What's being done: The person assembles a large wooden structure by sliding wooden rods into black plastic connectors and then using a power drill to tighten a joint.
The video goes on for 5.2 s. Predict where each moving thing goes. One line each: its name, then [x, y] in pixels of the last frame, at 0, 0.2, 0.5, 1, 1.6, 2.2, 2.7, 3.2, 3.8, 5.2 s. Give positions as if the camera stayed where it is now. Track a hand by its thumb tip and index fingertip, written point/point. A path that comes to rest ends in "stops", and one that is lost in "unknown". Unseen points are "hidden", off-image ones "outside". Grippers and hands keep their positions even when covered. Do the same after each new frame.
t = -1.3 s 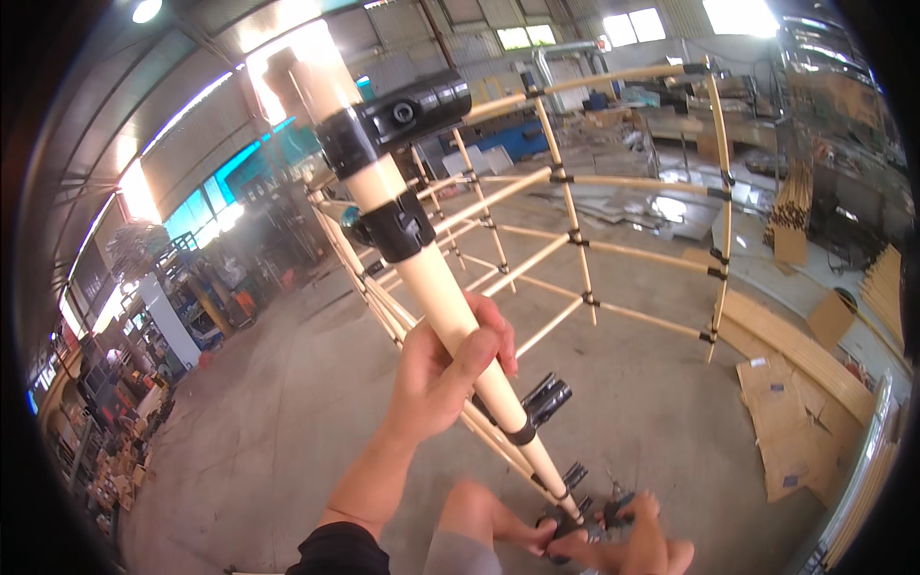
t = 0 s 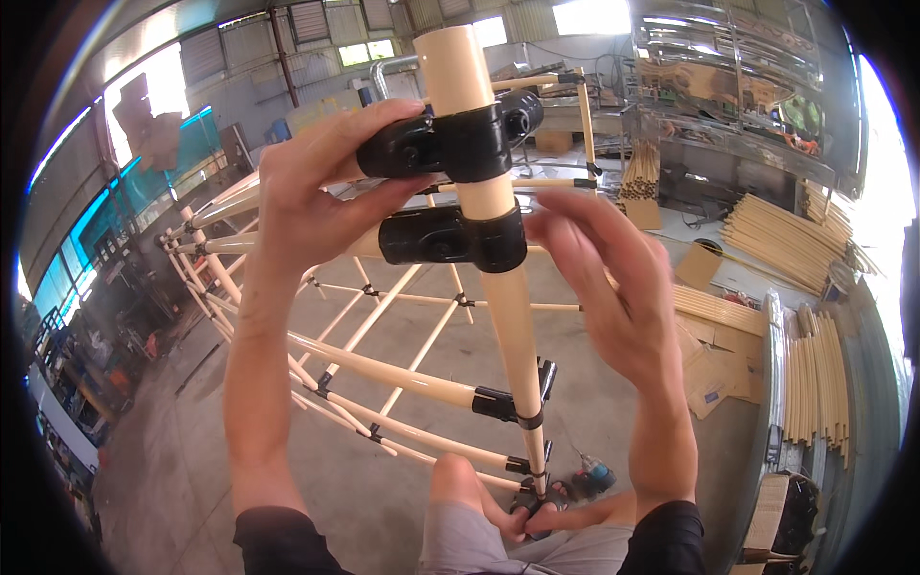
black two-socket corner connector: [457, 142] [453, 141] [448, 131] [441, 125] [440, 118] [440, 110] [392, 115] [408, 111] [454, 121] [348, 89]
left hand: [411, 177]/[414, 106] [420, 172]/[418, 97] [409, 164]/[407, 92] [414, 151]/[407, 86] [411, 146]/[406, 84] [399, 149]/[373, 90] [350, 165]/[324, 103] [362, 153]/[335, 94] [411, 162]/[405, 86] [320, 151]/[300, 88]
right hand: [552, 244]/[550, 213] [506, 132]/[510, 123] [454, 62]/[465, 74] [448, 73]/[453, 92] [439, 52]/[460, 104] [514, 6]/[464, 73] outside/[465, 81] [529, 0]/[452, 69] outside/[474, 60] [588, 486]/[603, 469]

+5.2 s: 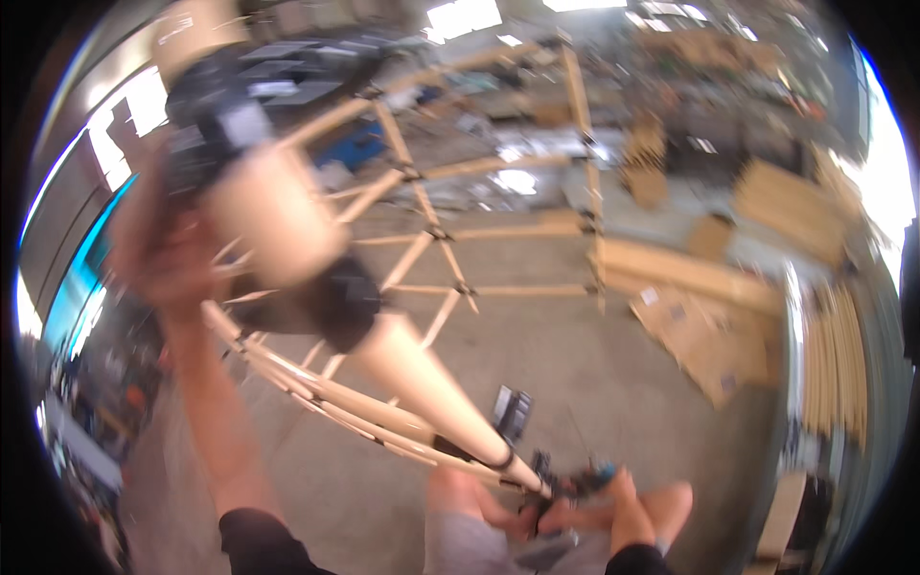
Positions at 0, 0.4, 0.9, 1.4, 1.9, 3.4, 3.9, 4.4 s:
teal and black cordless drill: [594, 479] [626, 445] hidden hidden hidden hidden hidden hidden
black two-socket corner connector: [237, 103] [325, 88] [457, 58] [447, 47] [433, 39] [407, 26] [346, 85] [400, 73]
left hand: [221, 185]/[171, 126] [300, 170]/[241, 89] [345, 156]/[304, 49] [336, 158]/[290, 52] [318, 152]/[316, 81] [278, 160]/[290, 122] [289, 206]/[237, 115] [390, 310]/[394, 204]
right hand: [604, 482]/[619, 462] [629, 442]/[649, 435] unknown

